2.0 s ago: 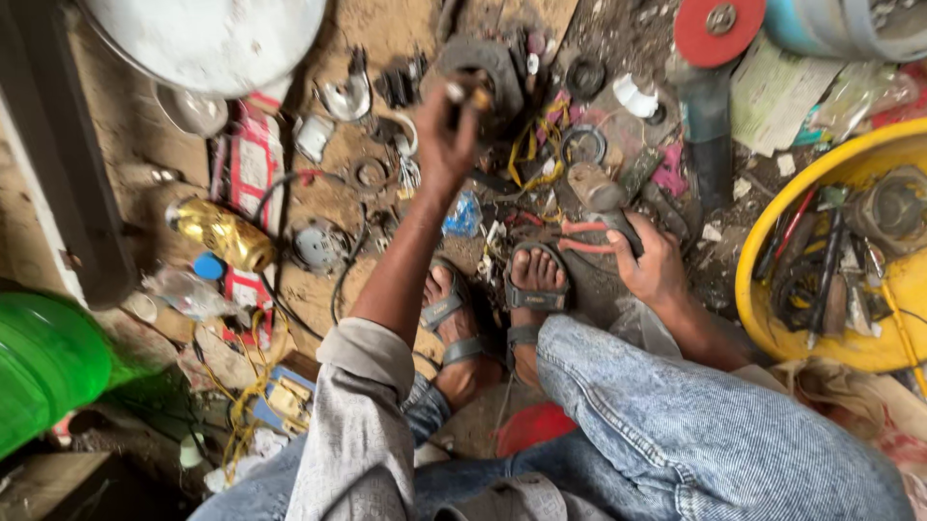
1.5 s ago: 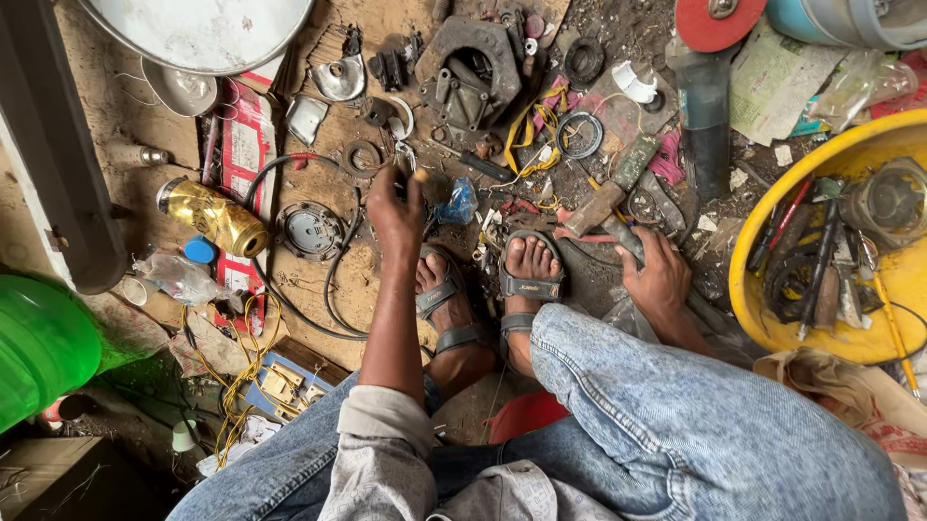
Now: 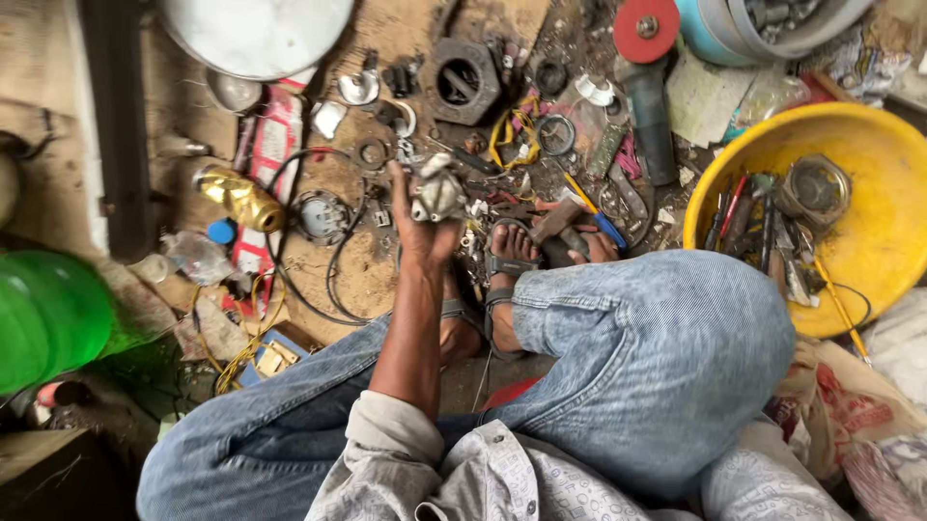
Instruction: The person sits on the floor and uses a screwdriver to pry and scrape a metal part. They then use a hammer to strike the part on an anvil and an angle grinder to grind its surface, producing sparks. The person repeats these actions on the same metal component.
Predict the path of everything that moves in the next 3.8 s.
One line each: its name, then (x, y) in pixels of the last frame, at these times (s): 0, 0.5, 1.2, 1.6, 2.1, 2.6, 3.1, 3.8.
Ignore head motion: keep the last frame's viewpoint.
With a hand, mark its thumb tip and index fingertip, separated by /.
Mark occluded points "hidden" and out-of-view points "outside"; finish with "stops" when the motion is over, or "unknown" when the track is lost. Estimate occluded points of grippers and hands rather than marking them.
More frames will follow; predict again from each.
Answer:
hammer with rusty steel head: (565, 226) (532, 249) stops
small grey cast metal part: (436, 190) (392, 289) (215, 363) (186, 361) (183, 369) (239, 383) (333, 333) (302, 332)
yellow and blue screwdriver: (592, 208) (592, 208) (515, 294) (519, 306) (520, 316) (514, 341) (508, 328) (501, 333)
left hand: (391, 164)/(438, 157) (322, 260)/(390, 243) (125, 343)/(209, 317) (95, 345)/(181, 312) (114, 366)/(199, 323) (201, 389)/(261, 341) (299, 314)/(327, 306) (270, 313)/(307, 302)
right hand: (574, 231)/(580, 211) (559, 282)/(554, 254) (461, 387)/(436, 344) (435, 377)/(411, 343) (434, 381)/(413, 348) (436, 377)/(460, 382) (473, 333)/(497, 329) (433, 360)/(428, 352)

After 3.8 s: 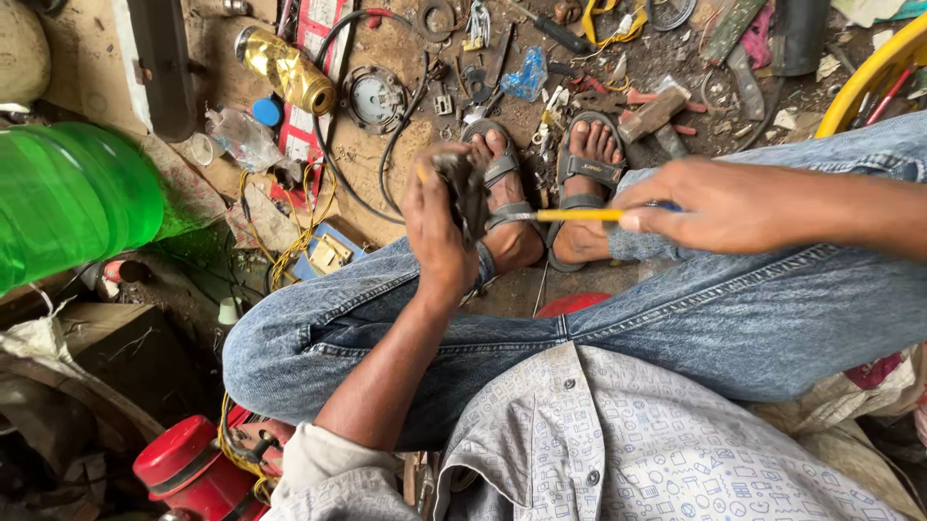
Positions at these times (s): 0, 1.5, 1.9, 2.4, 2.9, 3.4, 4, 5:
small grey cast metal part: (462, 192) (449, 197) (447, 193) (438, 191) (443, 191) (437, 188) stops
yellow and blue screwdriver: (608, 216) (598, 221) (588, 212) (586, 203) (588, 205) (589, 196) (587, 195) (586, 204)
left hand: (429, 168)/(464, 157) (420, 172)/(448, 161) (410, 160)/(441, 153) (404, 170)/(437, 156) (415, 174)/(419, 151) (390, 166)/(423, 149) (400, 168)/(429, 148) (402, 179)/(432, 156)
right hand: (622, 229)/(603, 221) (617, 229)/(578, 214) (609, 242)/(563, 199) (615, 224)/(586, 209) (627, 228)/(589, 187) (629, 221)/(600, 185) (625, 216)/(599, 183) (627, 224)/(610, 196)

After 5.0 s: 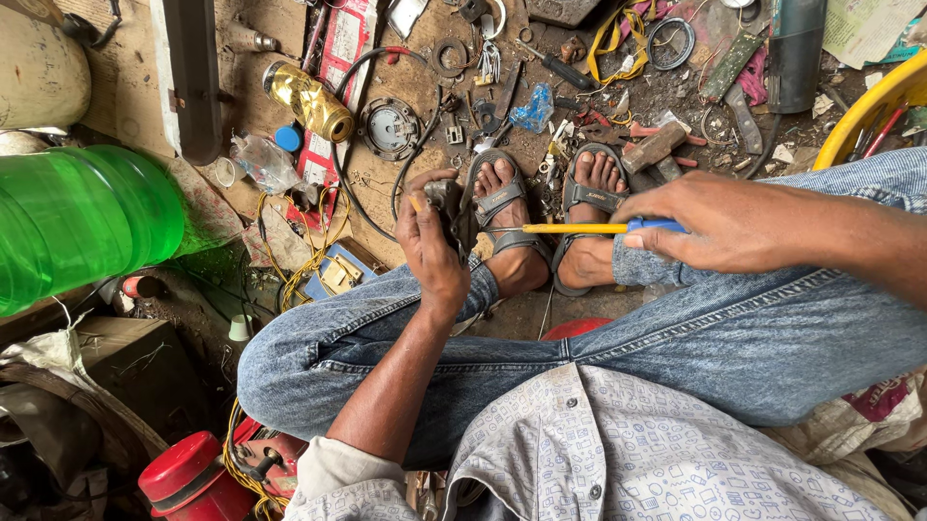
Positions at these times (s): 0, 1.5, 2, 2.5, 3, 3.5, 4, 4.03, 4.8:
yellow and blue screwdriver: (594, 229) (611, 240) (602, 236) (596, 228) (596, 230) (595, 225) (594, 221) (594, 223) (599, 213)
left hand: (420, 197)/(448, 178) (439, 189)/(467, 179) (430, 172)/(459, 167) (431, 190)/(454, 175) (418, 183)/(438, 169) (418, 185)/(433, 172) (419, 182)/(442, 171) stops
right hand: (630, 245)/(614, 219) (642, 256)/(618, 254) (623, 261)/(586, 218) (635, 240)/(597, 214) (631, 246)/(617, 226) (627, 241)/(626, 210) (638, 238)/(644, 209) (633, 242)/(640, 206) (654, 211)/(649, 204)

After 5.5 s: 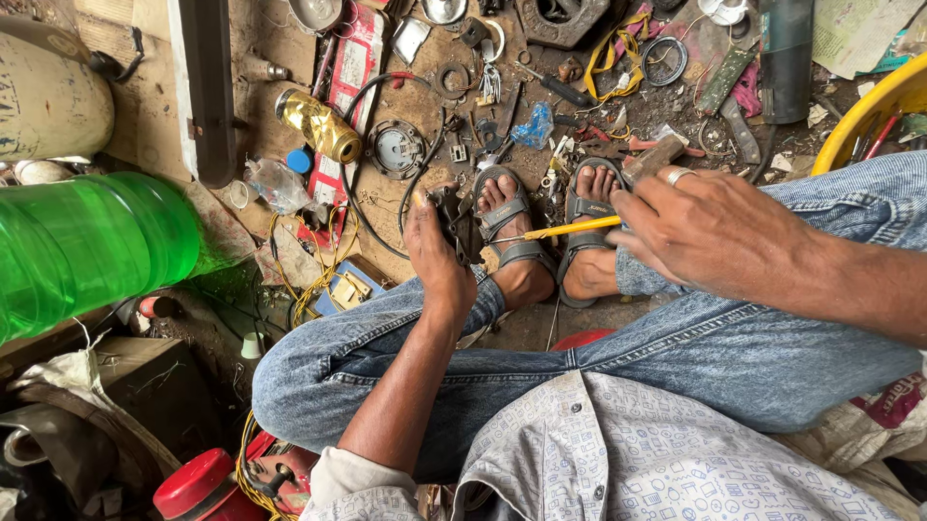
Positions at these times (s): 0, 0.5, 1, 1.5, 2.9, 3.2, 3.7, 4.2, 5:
small grey cast metal part: (455, 221) (454, 221) (462, 224) (467, 225) (507, 232) (504, 235) (506, 235) (506, 235) (475, 226)
yellow and blue screwdriver: (597, 223) (598, 217) (599, 215) (597, 223) (582, 257) (568, 273) (573, 288) (575, 287) (586, 215)
left hand: (417, 199)/(448, 190) (417, 202)/(446, 191) (425, 201)/(459, 193) (433, 203)/(463, 194) (459, 210)/(488, 182) (458, 207)/(484, 177) (457, 208)/(484, 180) (457, 208)/(489, 186) (429, 210)/(461, 188)
right hand: (635, 239)/(643, 210) (650, 211)/(643, 202) (642, 216)/(642, 205) (632, 221)/(639, 219) (556, 285)/(562, 244) (552, 291)/(546, 255) (545, 287)/(536, 261) (549, 289)/(537, 258) (581, 224)/(566, 199)

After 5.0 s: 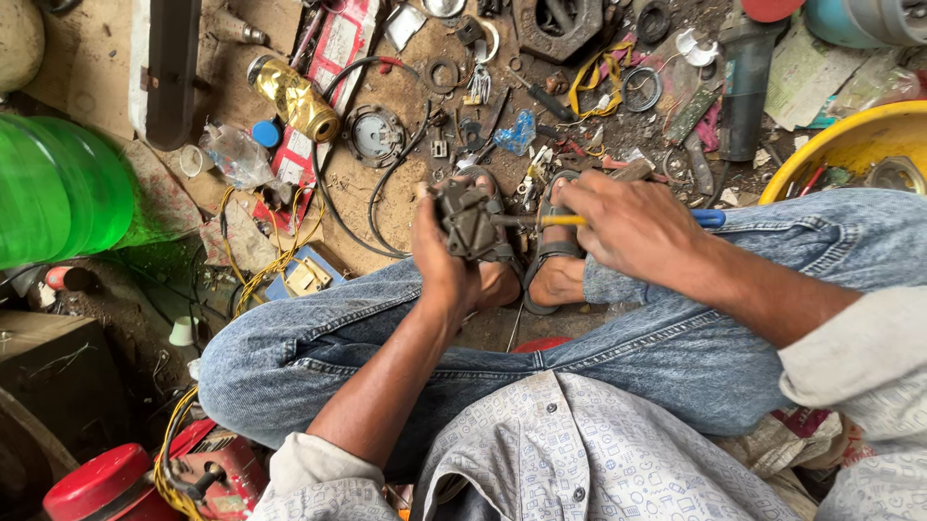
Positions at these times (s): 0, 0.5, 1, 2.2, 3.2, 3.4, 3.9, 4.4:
small grey cast metal part: (468, 220) (492, 226) (512, 236) (469, 223) (424, 205) (431, 204) (413, 198) (405, 201)
yellow and blue screwdriver: (582, 220) (584, 249) (562, 289) (656, 168) (550, 249) (549, 245) (545, 241) (537, 246)
left hand: (424, 198)/(458, 181) (440, 194)/(491, 182) (468, 215)/(516, 195) (409, 192)/(468, 182) (345, 196)/(399, 169) (353, 192)/(401, 169) (357, 204)/(369, 176) (364, 208)/(356, 181)
right hand: (576, 228)/(565, 203) (539, 271)/(532, 205) (523, 298)/(529, 237) (632, 166)/(605, 144) (604, 273)/(558, 233) (595, 269)/(553, 228) (586, 266)/(556, 235) (579, 278)/(546, 239)

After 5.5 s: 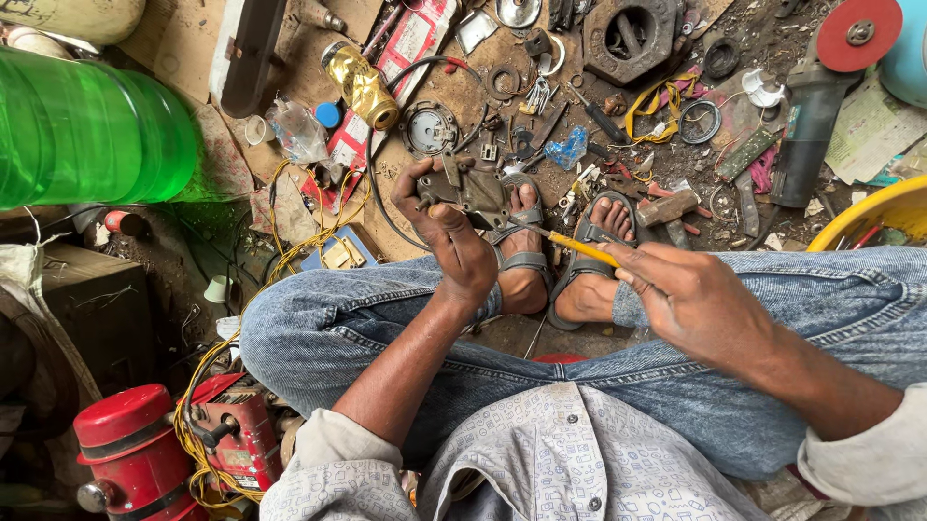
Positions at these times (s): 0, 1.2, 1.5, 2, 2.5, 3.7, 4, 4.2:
small grey cast metal part: (466, 192) (480, 200) (466, 177) (457, 177) (563, 172) outside outside outside
yellow and blue screwdriver: (597, 253) (581, 264) (589, 239) (606, 197) (604, 174) stops
angle grinder with red disc: (817, 107) (817, 107) (817, 107) (817, 107) (817, 107) (875, 60) outside (887, 66)
left hand: (440, 213)/(430, 163) (440, 186)/(437, 169) (406, 181)/(426, 145) (400, 146)/(447, 138) (538, 129)/(556, 134) (657, 3)/outside (776, 220)/(759, 159) (779, 199)/(763, 160)
right hand: (634, 282)/(606, 249) (600, 283)/(589, 266) (614, 264)/(598, 239) (635, 236)/(637, 223) (919, 148)/outside (843, 91)/(842, 80) (902, 64)/(883, 39) (871, 67)/(858, 56)

